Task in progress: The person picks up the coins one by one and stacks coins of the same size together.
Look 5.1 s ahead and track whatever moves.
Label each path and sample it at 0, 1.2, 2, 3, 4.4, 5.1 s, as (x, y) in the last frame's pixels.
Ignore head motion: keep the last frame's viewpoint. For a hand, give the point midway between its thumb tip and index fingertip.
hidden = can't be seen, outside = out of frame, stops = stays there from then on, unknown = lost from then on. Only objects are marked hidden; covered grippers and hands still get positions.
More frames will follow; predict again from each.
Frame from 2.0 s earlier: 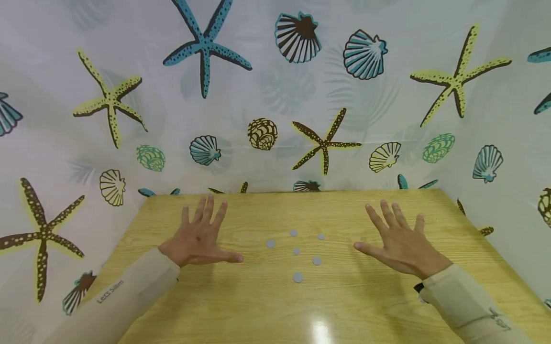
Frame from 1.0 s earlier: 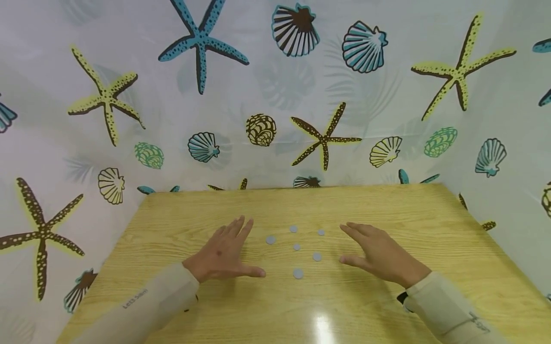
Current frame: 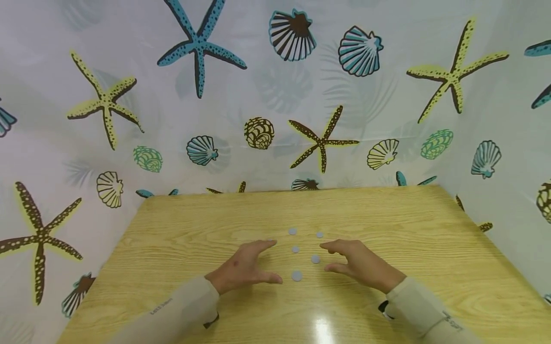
large silver coin: (297, 276) (297, 276) (297, 275) (282, 282) (265, 291) (266, 293)
left hand: (281, 255) (292, 265) (297, 269) (282, 276) (265, 285) (264, 254)
right hand: (323, 252) (303, 265) (298, 271) (284, 277) (267, 286) (267, 287)

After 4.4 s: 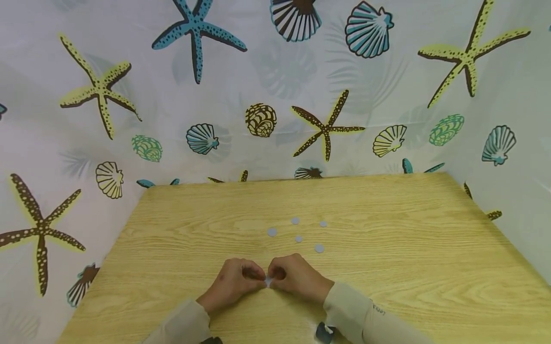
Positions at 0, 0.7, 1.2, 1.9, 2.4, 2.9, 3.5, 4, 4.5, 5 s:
large silver coin: (272, 232) (272, 232) (272, 232) (272, 232) (273, 232) (269, 242) (259, 257) (258, 268) (263, 279) (266, 281)
left hand: (268, 275) (267, 244) (273, 229) (276, 228) (276, 228) (272, 238) (263, 252) (262, 263) (267, 273) (269, 276)

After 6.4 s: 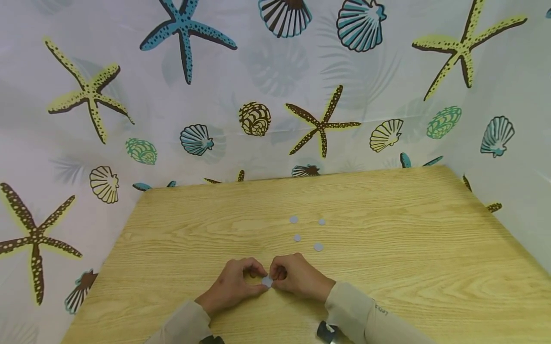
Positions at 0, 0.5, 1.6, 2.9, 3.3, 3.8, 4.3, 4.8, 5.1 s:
right hand: (273, 276) (273, 276) (285, 249) (294, 215) (293, 216) (293, 218) (287, 217) (291, 221) (294, 220)

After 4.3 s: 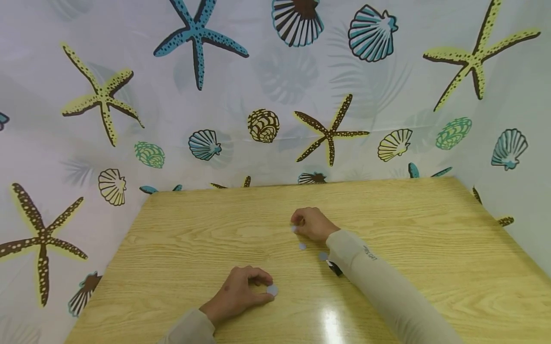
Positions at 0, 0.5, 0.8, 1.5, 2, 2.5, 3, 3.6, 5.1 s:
medium silver coin: (294, 228) (297, 230) (301, 230) (304, 249) (303, 265) (302, 280) (302, 290) (301, 295) (302, 298)
left hand: (276, 284) (276, 284) (276, 285) (276, 284) (277, 284) (277, 283) (279, 283) (289, 284) (301, 288)
right hand: (293, 224) (297, 228) (300, 227) (304, 245) (304, 262) (303, 277) (304, 287) (301, 292) (304, 293)

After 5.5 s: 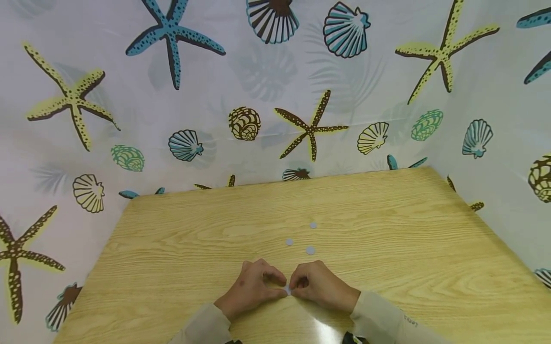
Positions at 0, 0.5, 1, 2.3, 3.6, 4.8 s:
medium silver coin: (310, 250) (310, 250) hidden (309, 250) (304, 265) (294, 283)
right hand: (291, 285) (292, 285) (304, 261) (307, 245) (304, 257) (295, 274)

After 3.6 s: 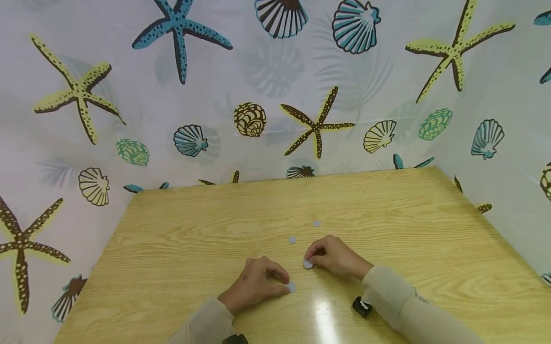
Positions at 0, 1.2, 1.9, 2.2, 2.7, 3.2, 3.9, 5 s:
medium silver coin: (307, 264) (297, 281) (295, 284) (293, 285) stops
right hand: (308, 256) (298, 272) (296, 275) (295, 277) (298, 280) (296, 283) stops

